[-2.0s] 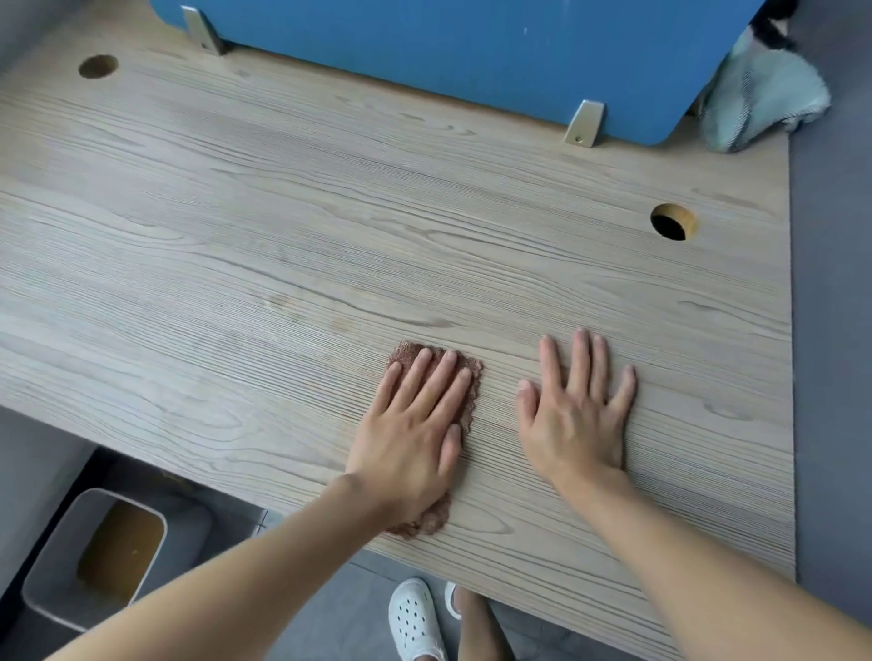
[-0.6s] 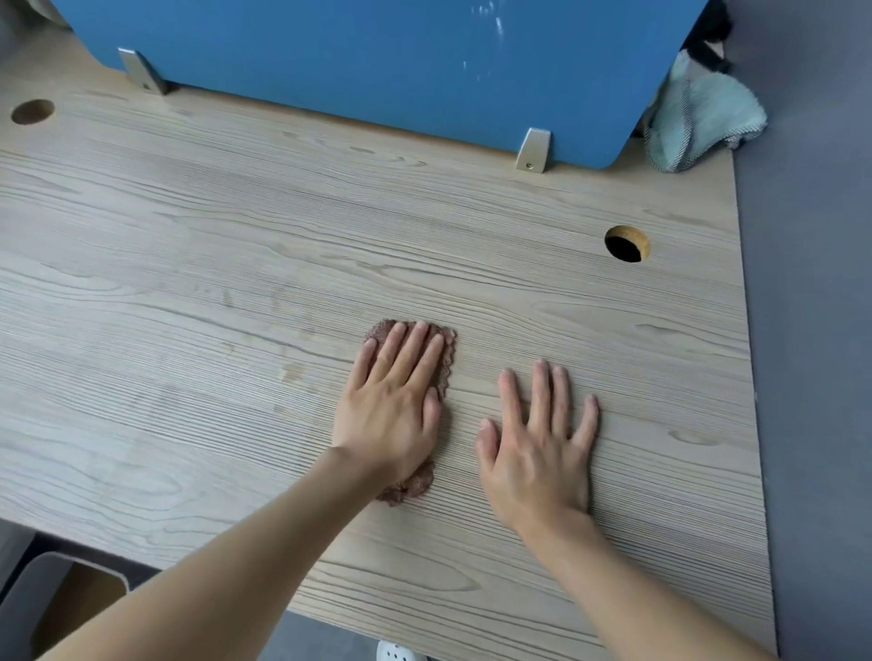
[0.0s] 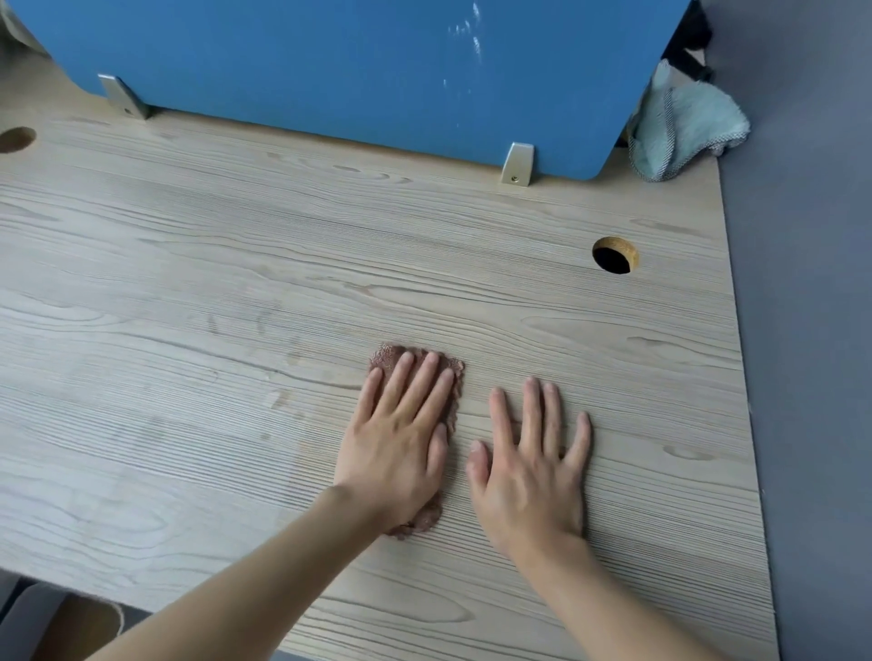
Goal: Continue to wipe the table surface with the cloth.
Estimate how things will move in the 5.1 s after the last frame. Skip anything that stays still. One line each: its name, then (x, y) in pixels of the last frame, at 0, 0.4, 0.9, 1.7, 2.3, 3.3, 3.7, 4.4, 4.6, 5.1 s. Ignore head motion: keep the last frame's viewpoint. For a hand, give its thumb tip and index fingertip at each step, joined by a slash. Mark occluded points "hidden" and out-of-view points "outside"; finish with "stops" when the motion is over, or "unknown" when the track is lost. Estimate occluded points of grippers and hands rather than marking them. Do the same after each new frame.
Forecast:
small brown cloth: (413, 428) (405, 408) (407, 381) (413, 341) (410, 298) (429, 253) (438, 238) (471, 233) (488, 224) (464, 218)
left hand: (437, 428)/(440, 373) (432, 404)/(431, 351) (436, 377)/(434, 325) (439, 339)/(447, 295) (438, 294)/(438, 254) (451, 243)/(456, 208) (462, 228)/(467, 197) (492, 235)/(514, 209) (504, 229)/(535, 207) (489, 206)/(495, 180)
right hand: (483, 446)/(506, 397) (482, 448)/(505, 403) (488, 382)/(511, 346) (477, 323)/(498, 291) (485, 296)/(502, 268) (486, 290)/(502, 269) (484, 271)/(505, 244) (485, 270)/(507, 245) stops

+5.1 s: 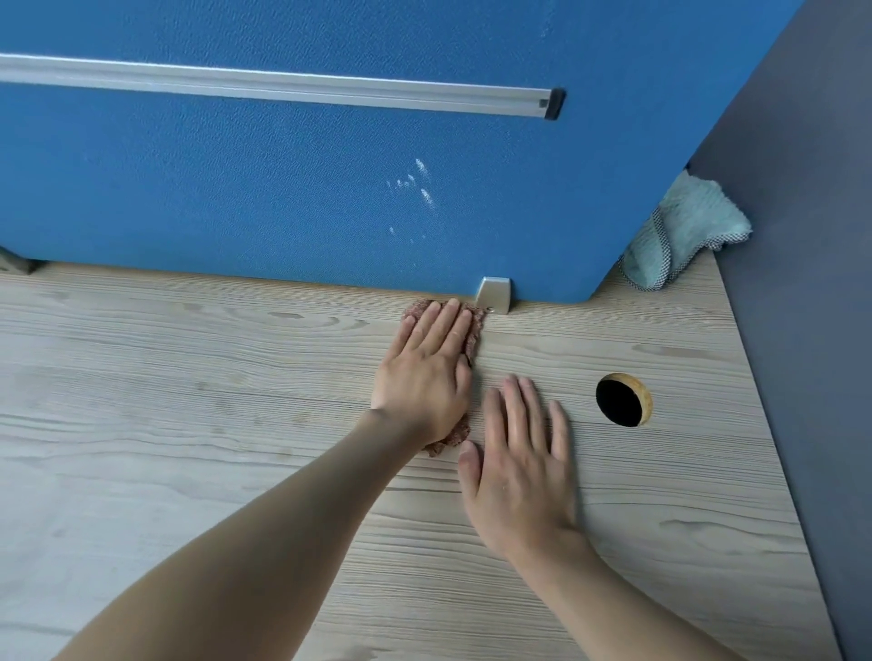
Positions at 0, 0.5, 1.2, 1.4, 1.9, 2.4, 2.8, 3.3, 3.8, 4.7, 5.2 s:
small brown cloth: (436, 368) (422, 359) (416, 350) (429, 354) (432, 362) (396, 380) (365, 365) (330, 362) (338, 411) (310, 422) (321, 509)
left hand: (465, 358)/(467, 312) (448, 348)/(443, 302) (446, 334)/(435, 289) (461, 353)/(466, 303) (464, 361)/(468, 313) (426, 368)/(423, 318) (389, 360)/(392, 311) (358, 355)/(356, 307) (367, 406)/(371, 352) (340, 419)/(339, 361) (351, 507)/(358, 439)
right hand: (471, 442)/(499, 394) (471, 444)/(497, 395) (470, 444)/(499, 395) (470, 444)/(501, 398) (467, 446)/(497, 397) (470, 444)/(500, 398) (434, 447)/(472, 392) (433, 447)/(471, 392) (432, 447)/(471, 393) (409, 538)/(419, 470) (410, 536)/(422, 467)

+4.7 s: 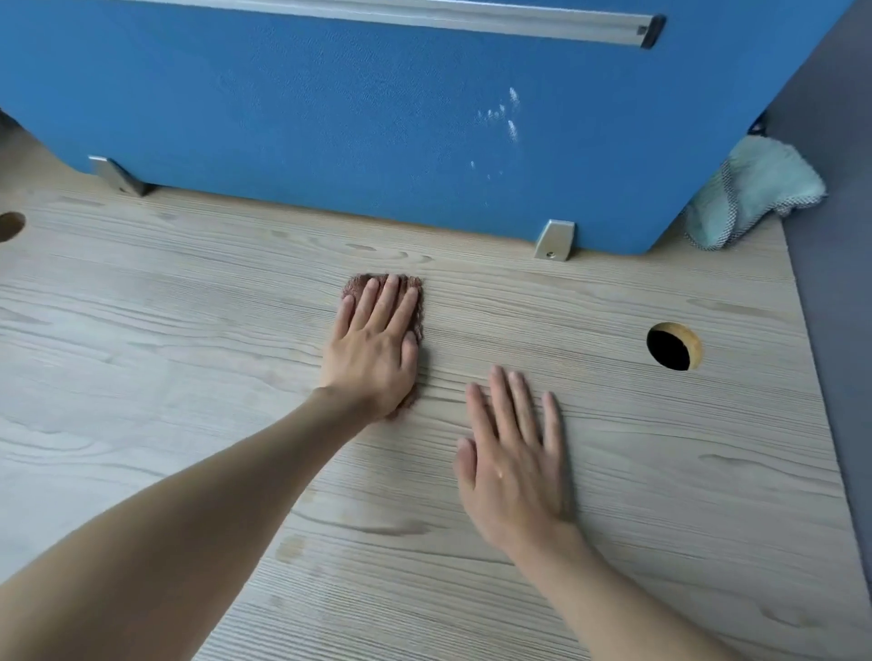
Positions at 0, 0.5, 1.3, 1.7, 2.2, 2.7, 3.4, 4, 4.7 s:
small brown cloth: (380, 338) (387, 411) (377, 454) (359, 469) (342, 495) (316, 501) (309, 623) outside outside
left hand: (408, 336)/(407, 289) (413, 411)/(421, 357) (405, 453)/(416, 395) (390, 468)/(397, 407) (367, 494)/(381, 430) (344, 493)/(355, 429) (338, 616)/(354, 536) outside/(315, 581) outside/(259, 600)
right hand: (463, 442)/(474, 389) (464, 441)/(477, 388) (464, 440)/(479, 388) (446, 491)/(465, 431) (446, 494)/(467, 434) (436, 556)/(452, 485) (421, 585)/(440, 502) outside/(415, 588) outside/(420, 588)

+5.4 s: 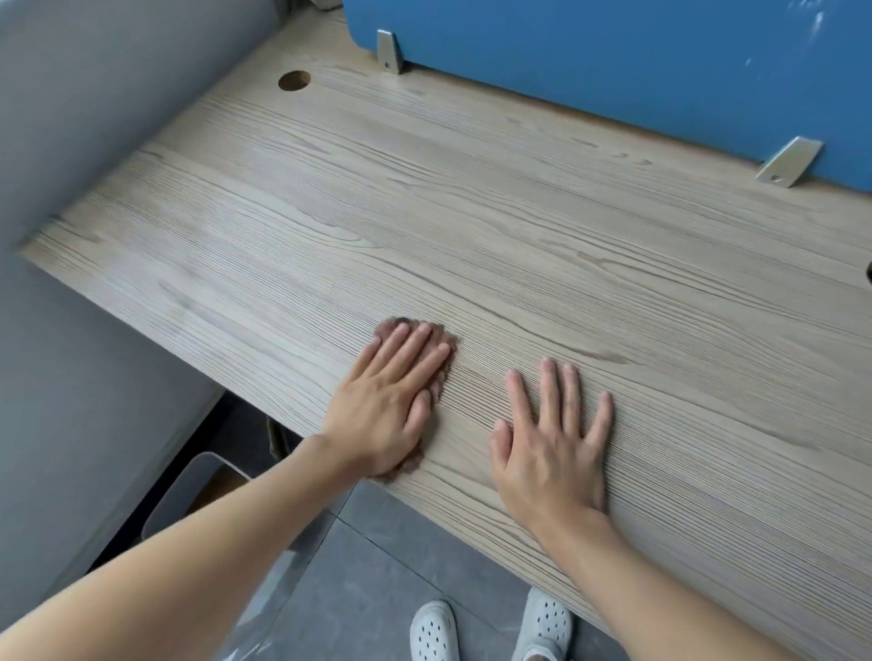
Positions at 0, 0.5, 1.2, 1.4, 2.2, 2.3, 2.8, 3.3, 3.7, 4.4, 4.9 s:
small brown cloth: (401, 391) (403, 377) (427, 356) (438, 374) (450, 342) (450, 333) (449, 297) (469, 292) (477, 284) (479, 251) (495, 243)
left hand: (426, 393)/(441, 343) (429, 383)/(442, 332) (452, 356)/(463, 309) (465, 386)/(481, 338) (480, 349)/(490, 302) (476, 334)/(489, 288) (473, 299)/(484, 255) (498, 298)/(511, 254) (507, 291)/(519, 251) (504, 253)/(518, 215) (523, 251)/(535, 214)
right hand: (506, 425)/(521, 376) (504, 424)/(522, 375) (504, 425)/(522, 376) (504, 425)/(522, 377) (503, 427)/(520, 382) (520, 381)/(542, 348) (532, 351)/(556, 313) (534, 350)/(556, 312) (532, 355)/(557, 317) (567, 283)/(593, 260) (566, 281)/(594, 257)

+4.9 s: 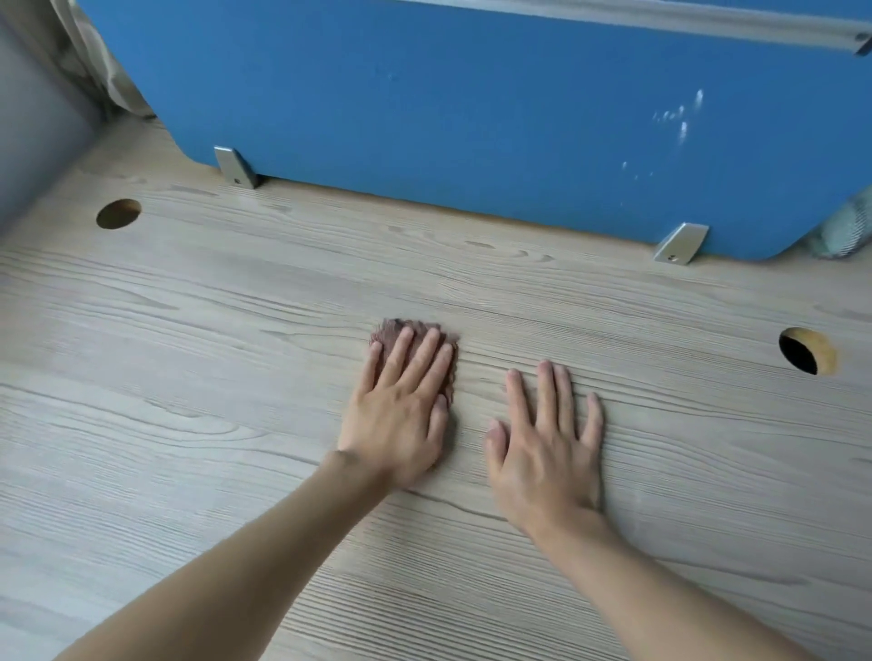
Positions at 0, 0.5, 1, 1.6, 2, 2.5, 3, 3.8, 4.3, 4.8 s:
small brown cloth: (407, 393) (415, 373) (429, 357) (419, 327) (442, 320) (453, 306) (460, 273) (436, 256) (416, 257) (398, 264)
left hand: (442, 400)/(445, 344) (446, 381)/(450, 330) (454, 362)/(469, 318) (453, 336)/(460, 292) (466, 329)/(481, 287) (472, 312)/(498, 279) (488, 272)/(495, 234) (466, 250)/(463, 213) (442, 263)/(452, 226) (418, 267)/(429, 233)
right hand: (498, 423)/(520, 378) (498, 379)/(521, 341) (497, 377)/(520, 338) (488, 333)/(516, 306) (489, 332)/(514, 304) (490, 330)/(517, 303) (489, 330)/(516, 303) (492, 333)/(517, 304) (458, 323)/(477, 292) (457, 323)/(479, 289)

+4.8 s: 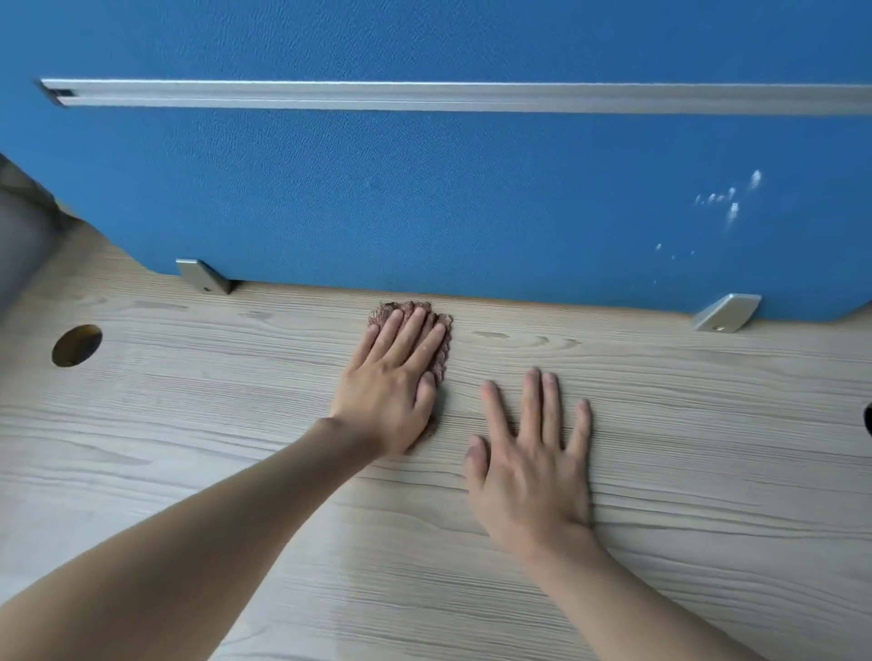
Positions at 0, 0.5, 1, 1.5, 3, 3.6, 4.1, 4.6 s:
small brown cloth: (401, 369) (371, 359) (372, 393) (362, 393) (329, 468) (333, 574) (311, 586) (290, 596)
left hand: (424, 374)/(431, 326) (396, 357)/(399, 309) (403, 398)/(407, 345) (393, 397)/(395, 342) (358, 466)/(358, 402) (366, 579)/(374, 499) (339, 582)/(344, 505) (321, 592)/(320, 510)
right hand: (479, 440)/(497, 389) (480, 437)/(499, 388) (481, 438)/(498, 390) (448, 502)/(463, 438) (442, 551)/(456, 480) (430, 577)/(448, 497) stops

